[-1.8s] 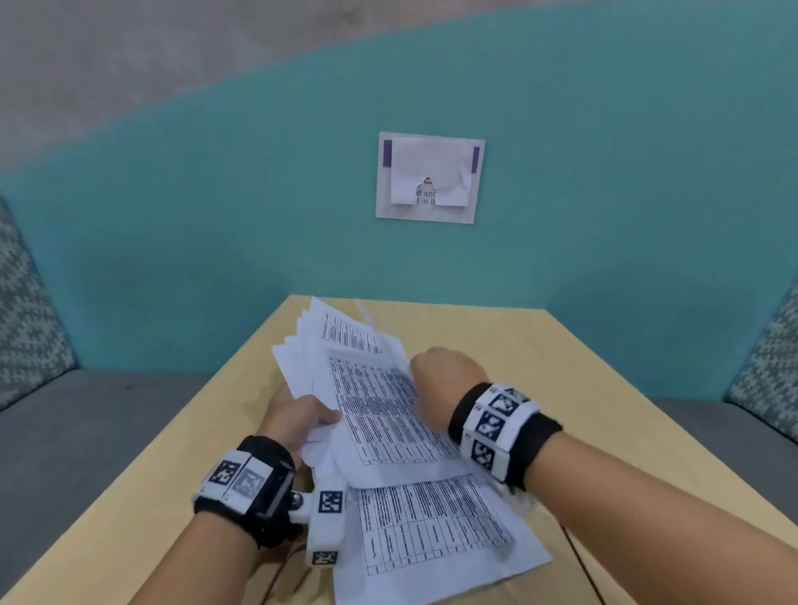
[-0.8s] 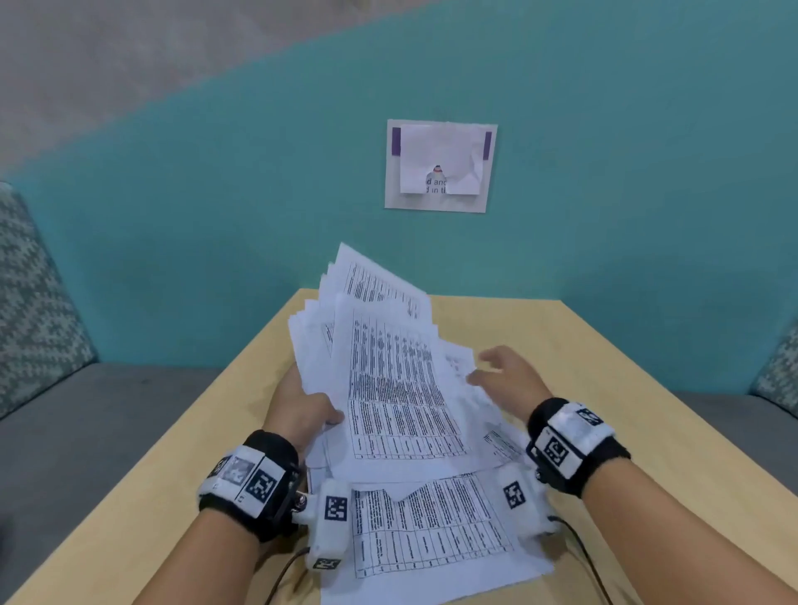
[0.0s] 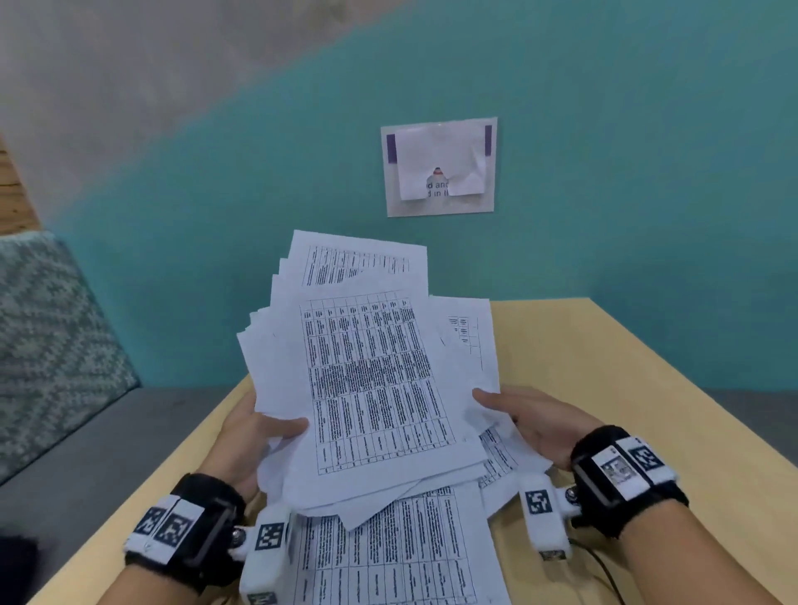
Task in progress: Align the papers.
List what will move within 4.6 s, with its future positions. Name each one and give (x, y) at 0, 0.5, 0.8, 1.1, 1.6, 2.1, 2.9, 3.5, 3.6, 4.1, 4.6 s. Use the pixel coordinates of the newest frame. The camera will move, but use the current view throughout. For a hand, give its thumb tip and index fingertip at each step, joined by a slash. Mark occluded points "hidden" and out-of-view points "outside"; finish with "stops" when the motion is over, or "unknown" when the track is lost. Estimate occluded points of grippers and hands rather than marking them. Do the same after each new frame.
stack of printed papers: (374, 393) (402, 318) (419, 224) (423, 256) (434, 319) (432, 323) (359, 266) (451, 274) (462, 282) (464, 340) (464, 332)
left hand: (304, 432)/(305, 382) (319, 361)/(316, 320) (336, 300)/(327, 272) (359, 328)/(351, 299) (372, 344)/(367, 318) (366, 356)/(370, 337) (325, 304)/(323, 304) (305, 257)/(334, 251) (266, 244)/(315, 245) (364, 339)/(360, 316) (364, 327)/(363, 312)
right hand: (470, 390)/(464, 395) (495, 369)/(480, 348) (517, 292)/(524, 274) (499, 322)/(505, 307) (485, 349)/(495, 334) (490, 354)/(501, 339) (480, 320)/(513, 323) (498, 323)/(493, 329) (520, 330)/(511, 325) (541, 349)/(539, 323) (547, 334)/(546, 316)

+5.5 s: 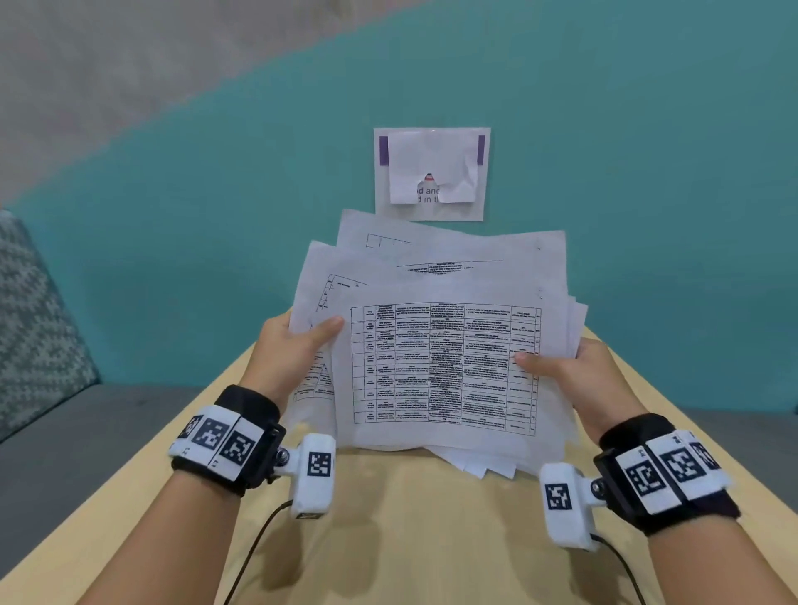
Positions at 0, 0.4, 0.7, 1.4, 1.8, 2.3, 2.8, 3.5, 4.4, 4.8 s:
stack of printed papers: (439, 352) (438, 357) (431, 356) (432, 357) (443, 349) (440, 286) (412, 291) (440, 325) (439, 351) (405, 314)
left hand: (339, 317)/(339, 311) (336, 339)/(334, 318) (334, 337)/(333, 319) (336, 334)/(334, 315) (329, 328)/(295, 298) (380, 310)/(376, 308) (338, 319)/(334, 292) (362, 325)/(365, 304) (369, 359)/(372, 327) (341, 323)/(338, 303)
right hand: (516, 359)/(514, 340) (520, 373)/(511, 346) (514, 383)/(511, 348) (503, 368)/(500, 350) (510, 355)/(509, 343) (498, 325)/(481, 327) (555, 309)/(533, 299) (506, 339)/(514, 324) (505, 365)/(508, 343) (510, 347)/(512, 329)

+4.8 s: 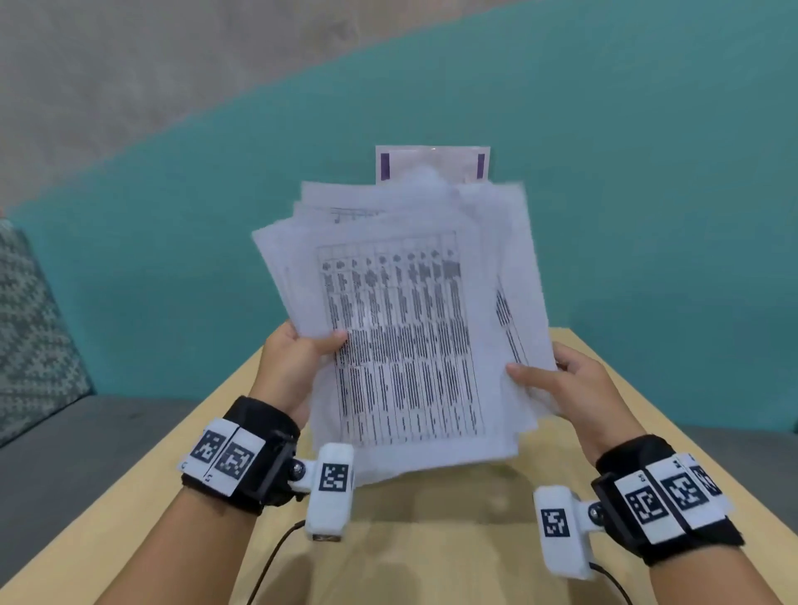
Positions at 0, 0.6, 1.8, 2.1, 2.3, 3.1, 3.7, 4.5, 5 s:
stack of printed papers: (405, 331) (431, 289) (438, 379) (441, 382) (440, 382) (437, 382) (440, 383) (442, 388) (442, 391)
left hand: (341, 339)/(339, 318) (341, 302)/(353, 297) (343, 340)/(314, 287) (327, 345)/(356, 299) (325, 344)/(352, 289) (348, 364)/(344, 332) (352, 361)/(349, 332) (354, 361)/(350, 334) (341, 373)/(348, 339)
right hand: (510, 365)/(513, 347) (514, 347)/(515, 325) (517, 378)/(514, 358) (520, 381)/(516, 359) (520, 381)/(517, 360) (548, 316)/(534, 332) (549, 297)/(535, 342) (560, 320)/(546, 328) (545, 384)/(541, 353)

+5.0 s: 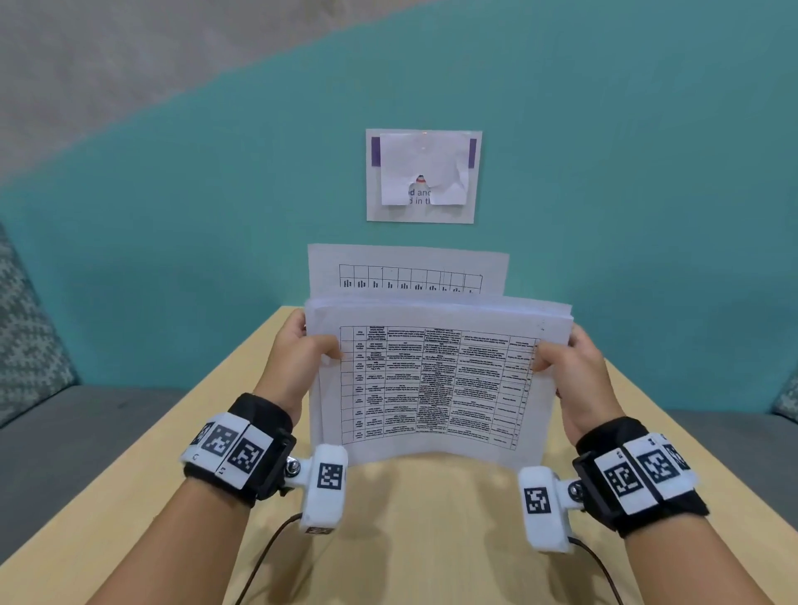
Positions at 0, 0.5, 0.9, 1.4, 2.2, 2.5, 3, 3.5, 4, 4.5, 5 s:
stack of printed papers: (434, 374) (436, 376) (469, 310) (399, 267) (410, 330) (423, 406) (422, 442) (416, 462) (391, 473) (421, 453) (430, 370)
single printed sheet: (408, 277) (406, 275) (495, 204) (483, 165) (506, 254) (491, 321) (479, 332) (512, 306) (443, 453) (413, 425) (431, 343)
left hand: (333, 358)/(340, 324) (347, 362)/(350, 325) (351, 306)/(305, 300) (348, 304)/(307, 261) (337, 337)/(326, 295) (363, 396)/(368, 366) (350, 437)/(361, 411) (359, 429)/(357, 418) (384, 416)/(375, 406) (356, 445)/(361, 420) (347, 369)/(352, 314)
right hand: (535, 367)/(531, 336) (512, 370)/(509, 340) (534, 335)/(541, 309) (492, 322)/(494, 292) (535, 302)/(536, 303) (516, 350)/(512, 345) (545, 339)/(538, 334) (623, 279)/(615, 292) (513, 372)/(505, 350) (502, 377)/(506, 368) (501, 375)/(493, 357)

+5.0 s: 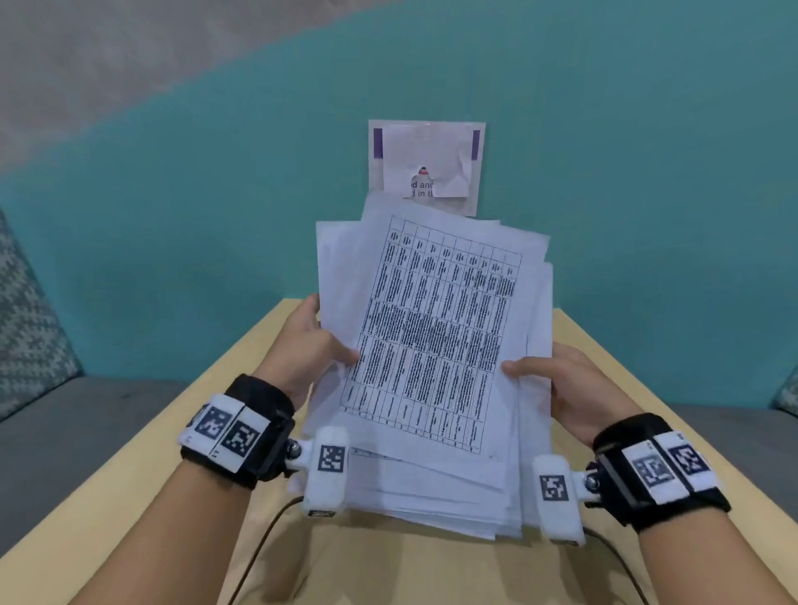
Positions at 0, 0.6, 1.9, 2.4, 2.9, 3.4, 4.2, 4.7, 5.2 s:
stack of printed papers: (433, 362) (424, 343) (437, 353) (440, 354) (438, 348) (383, 280) (450, 361) (445, 370) (447, 368)
left hand: (349, 361)/(354, 305) (360, 347)/(358, 305) (372, 344)/(380, 315) (367, 339)/(376, 313) (380, 363)/(382, 331) (345, 325)/(340, 308) (352, 330)/(363, 317) (361, 356)/(372, 337) (367, 341)/(347, 323)
right hand: (503, 367)/(495, 349) (497, 349)/(497, 322) (504, 369)/(495, 337) (501, 355)/(496, 323) (490, 369)/(483, 336) (488, 334)/(486, 313) (518, 348)/(519, 330) (520, 355)/(519, 333) (519, 357)/(521, 330)

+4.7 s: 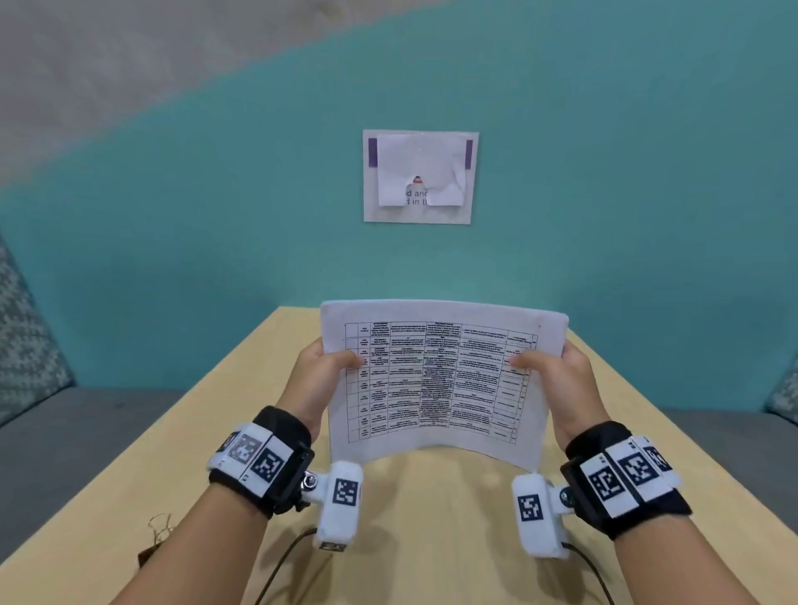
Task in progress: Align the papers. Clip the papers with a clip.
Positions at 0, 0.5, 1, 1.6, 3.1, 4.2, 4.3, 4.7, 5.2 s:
stack of printed papers: (440, 378) (441, 376) (438, 362) (438, 318) (432, 364) (398, 382) (398, 382) (387, 387) (366, 381)
black binder clip: (148, 554) (148, 554) (148, 554) (148, 554) (148, 554) (173, 508) (190, 470) (248, 269) (277, 223)
left hand: (356, 365)/(367, 346) (362, 350)/(342, 332) (407, 335)/(410, 303) (375, 307)/(370, 282) (371, 365)/(376, 337) (190, 469)/(164, 466) (214, 432)/(186, 417) (280, 279)/(209, 207) (318, 242)/(244, 199)
right hand: (514, 363)/(513, 340) (513, 364)/(515, 338) (505, 316)/(511, 305) (494, 334)/(498, 308) (471, 361)/(473, 342) (436, 367)/(438, 352) (437, 369)/(438, 354) (432, 369)/(431, 352) (414, 356)/(416, 346)

